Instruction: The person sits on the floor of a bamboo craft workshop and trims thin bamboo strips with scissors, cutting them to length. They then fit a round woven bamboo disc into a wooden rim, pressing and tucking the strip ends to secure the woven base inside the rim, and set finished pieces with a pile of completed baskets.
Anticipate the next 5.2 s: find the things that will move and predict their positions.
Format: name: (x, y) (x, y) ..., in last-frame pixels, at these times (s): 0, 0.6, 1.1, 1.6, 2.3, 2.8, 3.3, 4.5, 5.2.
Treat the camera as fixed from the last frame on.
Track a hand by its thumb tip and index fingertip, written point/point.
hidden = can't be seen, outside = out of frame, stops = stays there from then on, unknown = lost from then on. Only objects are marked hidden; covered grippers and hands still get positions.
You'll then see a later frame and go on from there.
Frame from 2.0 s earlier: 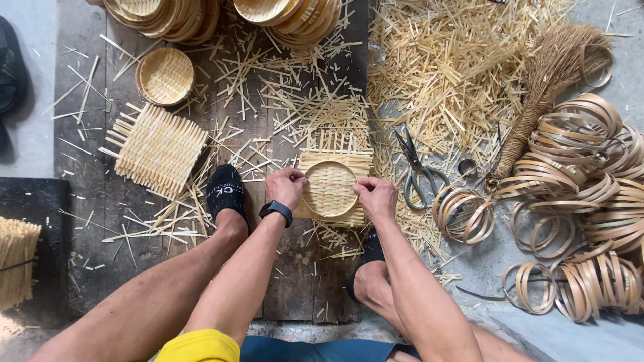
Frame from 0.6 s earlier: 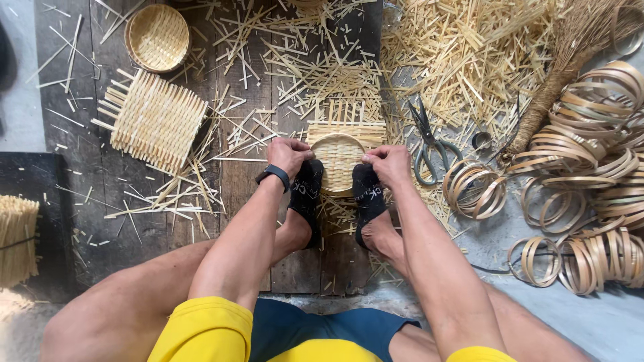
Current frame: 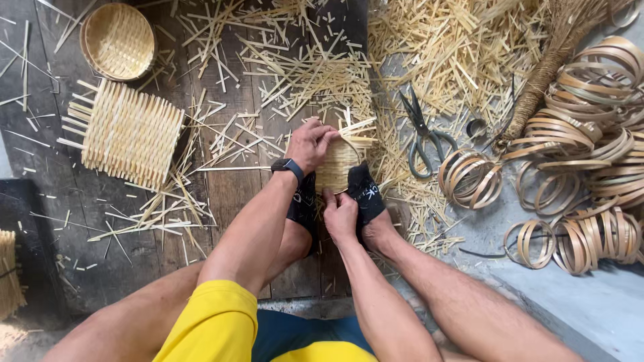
large metal scissors: (423, 134) (423, 134) (423, 134) (427, 134) (412, 168) (400, 154) (403, 148) (390, 151) (389, 146)
round wooden mold with handle: hidden hidden (358, 165) (352, 162) (356, 151) (356, 151) (356, 151) (347, 157) (345, 156)
woven bamboo mat: (337, 163) (336, 161) (363, 160) (352, 156) (358, 153) (356, 153) (354, 151) (347, 155) (345, 154)
left hand: (337, 132)/(338, 129) (342, 125)/(338, 127) (347, 174)/(348, 167) (363, 181)/(349, 149) (362, 178)/(345, 136) (360, 171)/(348, 135) (366, 170)/(349, 135) (358, 179)/(356, 145) (343, 182)/(358, 148)
right hand: (325, 187)/(324, 198) (355, 145)/(362, 158) (508, 152)/(516, 149) (436, 157)/(457, 147) (412, 181)/(428, 171) (416, 160)/(426, 156) (411, 158)/(429, 150) (404, 158)/(416, 150) (409, 150)/(412, 150)

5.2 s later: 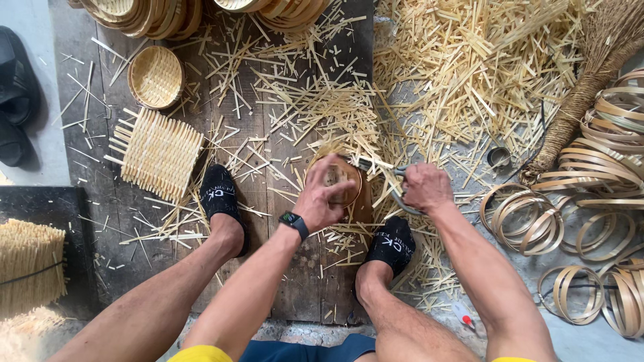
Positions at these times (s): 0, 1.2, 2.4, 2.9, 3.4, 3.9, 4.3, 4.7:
large metal scissors: (390, 173) (387, 175) (444, 158) stops
round wooden mold with handle: (337, 181) (339, 186) (351, 199) (351, 192) (356, 199) (383, 196) (365, 190) (336, 185)
woven bamboo mat: (337, 179) (339, 184) hidden hidden (349, 187) (313, 174) hidden hidden
bamboo rim ring: hidden hidden (352, 196) (352, 191) (350, 186) (313, 174) hidden hidden
left hand: (335, 207)/(350, 174) (338, 210)/(357, 185) (340, 169)/(337, 169) (333, 200)/(337, 201) (351, 186)/(350, 177) (304, 132)/(306, 145) (325, 135)/(326, 147) (307, 164)/(301, 151)
right hand: (414, 177)/(417, 178) (408, 174)/(414, 174) (373, 186)/(372, 187) (369, 202)/(367, 207) (362, 194)/(356, 199) (401, 191)/(382, 191) (387, 184)/(366, 183) (355, 185)/(355, 172)

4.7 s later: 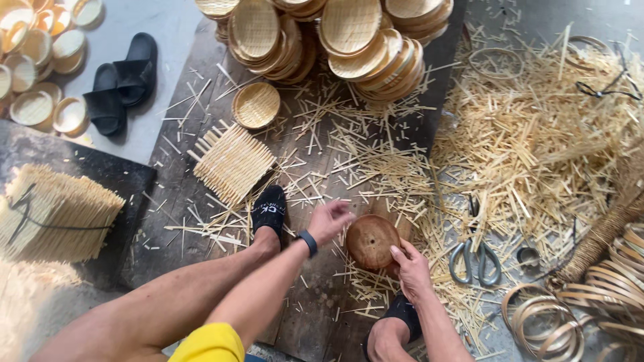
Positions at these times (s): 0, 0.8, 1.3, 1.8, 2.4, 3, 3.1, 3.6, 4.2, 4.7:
woven bamboo mat: (232, 164) (235, 162) (233, 167) (252, 123) (367, 238) (358, 240) (357, 242) (372, 244) stops
bamboo rim ring: hidden hidden hidden hidden hidden hidden (542, 326) (581, 342) outside (408, 318)
left hand: (355, 216)/(352, 204) (235, 192)/(236, 182) (239, 189)/(239, 185) (257, 151)/(254, 152) (347, 232)/(342, 226) (341, 237)/(329, 222) (339, 238)/(322, 216) (392, 252)/(392, 233) (427, 272)/(431, 306) (392, 233)/(396, 269)
right hand: (391, 248)/(392, 236) (398, 248)/(388, 241) (405, 254)/(394, 250) (412, 253)/(397, 250) (390, 246)/(394, 242) (445, 262)/(458, 260) (506, 299)/(526, 308) (571, 359)/(554, 353) (439, 327)/(434, 313) (398, 272)/(405, 262)

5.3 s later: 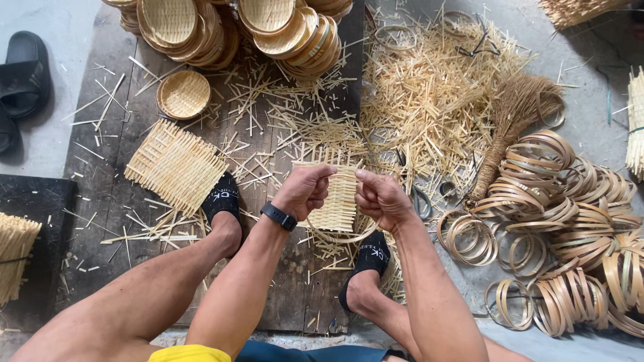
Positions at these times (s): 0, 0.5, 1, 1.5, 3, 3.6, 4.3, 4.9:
woven bamboo mat: (330, 193) (330, 193) (323, 192) (322, 195) (327, 192) (327, 182) (324, 181) (328, 193)
bamboo rim ring: (342, 206) (326, 196) (321, 195) (321, 198) (325, 196) (325, 184) (323, 182) hidden
left hand: (333, 166)/(319, 179) (307, 173)/(305, 172) (298, 184)/(295, 181) (298, 186)/(296, 184) (326, 167)/(328, 164) (324, 154)/(324, 152) (327, 161)/(325, 155) (321, 212)/(323, 201)
right hand: (361, 172)/(377, 193) (354, 184)/(353, 186) (345, 191)/(347, 188) (343, 195)/(345, 191) (314, 214)/(312, 222) (318, 203)/(314, 219) (358, 156)/(359, 167) (407, 207)/(421, 198)

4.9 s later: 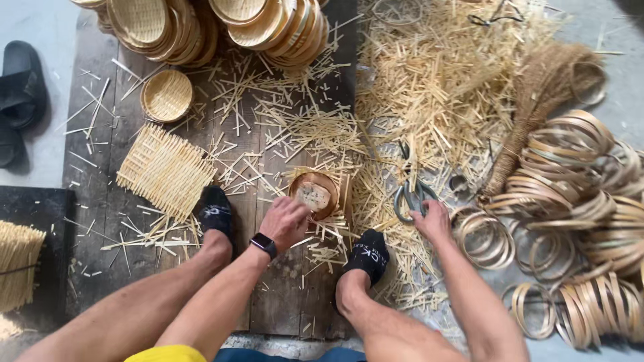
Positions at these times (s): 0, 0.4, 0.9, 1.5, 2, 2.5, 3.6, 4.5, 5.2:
large metal scissors: (412, 186) (405, 190) (371, 203) (374, 199) (371, 199) (367, 197) (357, 190) (359, 190) (400, 179)
round wooden mold with handle: (314, 196) (326, 180) (326, 188) (327, 189) (324, 191) (324, 190) (321, 190) (320, 191) (319, 197)
woven bamboo mat: (315, 199) (326, 182) (326, 188) (326, 188) (321, 187) (322, 187) (321, 189) (322, 190) (321, 197)
left hand: (308, 219)/(310, 208) (336, 203)/(337, 178) (334, 204)/(320, 173) (322, 205)/(326, 172) (337, 200)/(310, 178) (336, 200)/(311, 176) (321, 208)/(337, 183) (322, 211)/(336, 196) (317, 185)/(311, 169)
right hand: (407, 209)/(424, 199) (392, 213)/(396, 205) (371, 216)/(390, 209) (387, 208)/(394, 203) (375, 211)/(391, 202) (385, 202)/(388, 201) (373, 205)/(383, 193) (372, 201)/(382, 194) (389, 195)/(417, 191)

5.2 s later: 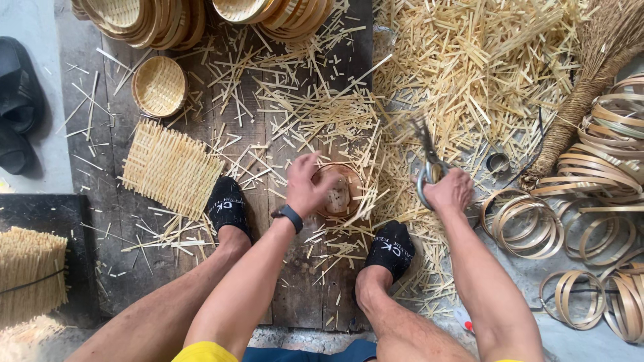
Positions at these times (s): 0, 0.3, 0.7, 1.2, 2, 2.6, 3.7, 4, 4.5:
round wooden mold with handle: (337, 192) (343, 202) (345, 210) (342, 195) (355, 193) (361, 193) (330, 182) hidden hidden
bamboo rim ring: (337, 191) (344, 198) (347, 208) (342, 195) (344, 184) hidden hidden hidden hidden
woven bamboo mat: (171, 169) (171, 169) (171, 169) (171, 169) (171, 169) (171, 169) (152, 153) (312, 168) (331, 182)
left hand: (334, 179)/(326, 159) (344, 176)/(345, 169) (345, 179)/(343, 176) (326, 203)/(328, 200) (331, 166)/(338, 171) (321, 138)/(319, 162) (171, 163)/(173, 165) (295, 205)/(317, 182) (306, 182)/(298, 178)
right hand: (417, 181)/(451, 175) (372, 196)/(373, 182) (366, 198)/(370, 198) (364, 202)/(366, 207) (359, 199)/(357, 199) (378, 193)/(361, 188) (358, 190)/(354, 194) (371, 176)/(360, 178) (351, 186)/(356, 181)

